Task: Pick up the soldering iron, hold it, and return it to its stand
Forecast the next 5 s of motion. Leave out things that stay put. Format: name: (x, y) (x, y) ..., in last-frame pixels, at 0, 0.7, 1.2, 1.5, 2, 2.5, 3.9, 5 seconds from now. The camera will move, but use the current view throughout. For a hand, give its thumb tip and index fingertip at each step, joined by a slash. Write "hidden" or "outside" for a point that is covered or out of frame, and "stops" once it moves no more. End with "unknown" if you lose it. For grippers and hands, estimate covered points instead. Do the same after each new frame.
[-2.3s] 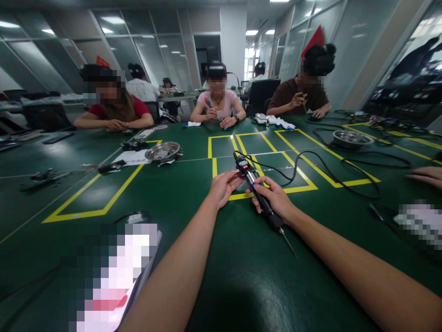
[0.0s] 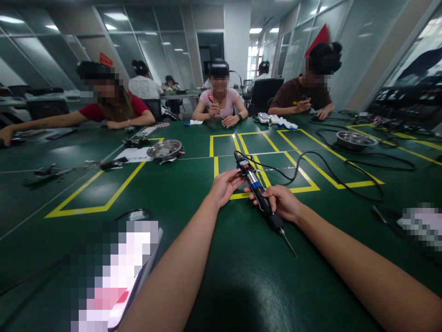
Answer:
black corded soldering iron: (262, 201) (262, 200) (262, 200) (262, 200) (262, 200) (260, 199) (268, 197) (330, 158)
right hand: (264, 194)/(272, 206) (266, 197)/(274, 207) (261, 187)/(262, 196) (260, 196)/(260, 195) (264, 198)/(260, 196) (255, 190)/(251, 189) (258, 182)/(262, 189) (336, 156)/(336, 161)

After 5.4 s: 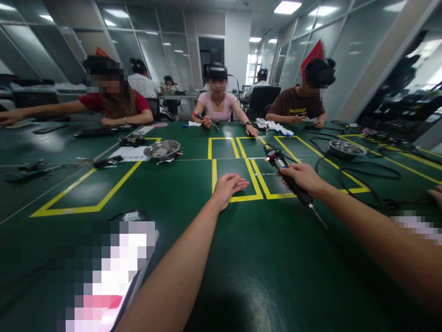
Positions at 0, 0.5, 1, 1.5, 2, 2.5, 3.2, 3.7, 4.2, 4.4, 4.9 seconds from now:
black corded soldering iron: (290, 180) (262, 205) (263, 202) (264, 203) (263, 204) (264, 205) (297, 188) (335, 156) (332, 169) (310, 181) (265, 204)
right hand: (281, 171)/(282, 177) (256, 189)/(255, 195) (259, 187)/(264, 196) (259, 188)/(262, 196) (258, 190)/(262, 198) (258, 191)/(265, 199) (287, 176)/(290, 180) (335, 163)/(335, 166) (323, 170)/(326, 173) (299, 173)/(300, 178) (257, 188)/(262, 196)

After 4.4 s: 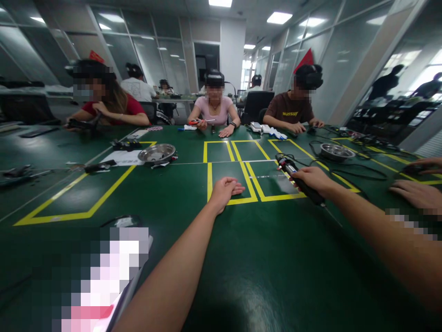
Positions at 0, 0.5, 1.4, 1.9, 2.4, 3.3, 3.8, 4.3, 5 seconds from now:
black corded soldering iron: (302, 184) (258, 206) (260, 208) (261, 208) (257, 210) (255, 211) (271, 199) (325, 161) hidden
right hand: (291, 176)/(292, 181) (250, 192)/(255, 199) (254, 194)/(263, 201) (255, 195)/(265, 202) (249, 195)/(261, 203) (246, 196)/(248, 204) (260, 185)/(260, 190) (322, 170)/(322, 168) unknown

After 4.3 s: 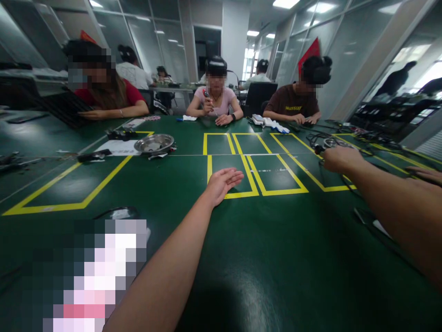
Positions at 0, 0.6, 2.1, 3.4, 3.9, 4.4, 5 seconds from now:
black corded soldering iron: (329, 156) hidden (260, 206) (261, 207) (288, 180) (322, 161) (328, 161)
left hand: (234, 172)/(235, 170) (234, 172)/(235, 170) (240, 171)/(237, 176) (239, 174)/(235, 179) (242, 174)/(237, 176) (241, 175)/(243, 178) (243, 179)/(244, 176)

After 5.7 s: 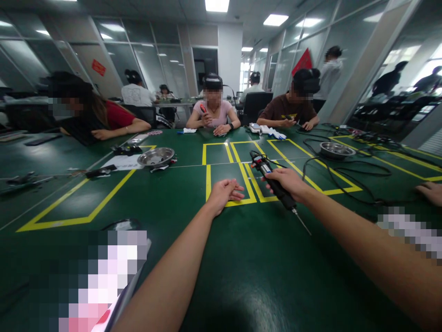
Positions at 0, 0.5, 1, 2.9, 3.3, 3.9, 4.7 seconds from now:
black corded soldering iron: (275, 185) (255, 207) (257, 206) (320, 171) (323, 170) (251, 202) (253, 206)
left hand: (237, 179)/(238, 186) (234, 179)/(236, 183) (234, 178)/(237, 182) (235, 183)/(234, 181) stops
right hand: (265, 176)/(267, 179) (249, 193)/(250, 199) (250, 192)/(254, 199) (325, 176)/(320, 176) (320, 178)/(321, 178) (243, 191)/(251, 197) (247, 195)/(259, 202)

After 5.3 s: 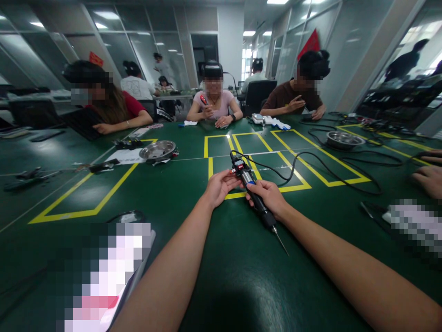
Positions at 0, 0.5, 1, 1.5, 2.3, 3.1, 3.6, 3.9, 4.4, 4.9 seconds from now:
black corded soldering iron: (256, 199) (257, 197) (258, 199) (258, 199) (331, 152) (298, 177) (262, 198) stops
right hand: (249, 186)/(262, 194) (251, 186)/(262, 193) (251, 187)/(263, 193) (251, 187)/(261, 194) (331, 161)/(328, 160) (283, 168)/(292, 171) (252, 187)/(265, 194) (255, 187)/(265, 194) (255, 188)/(264, 195) (257, 188)/(268, 193)

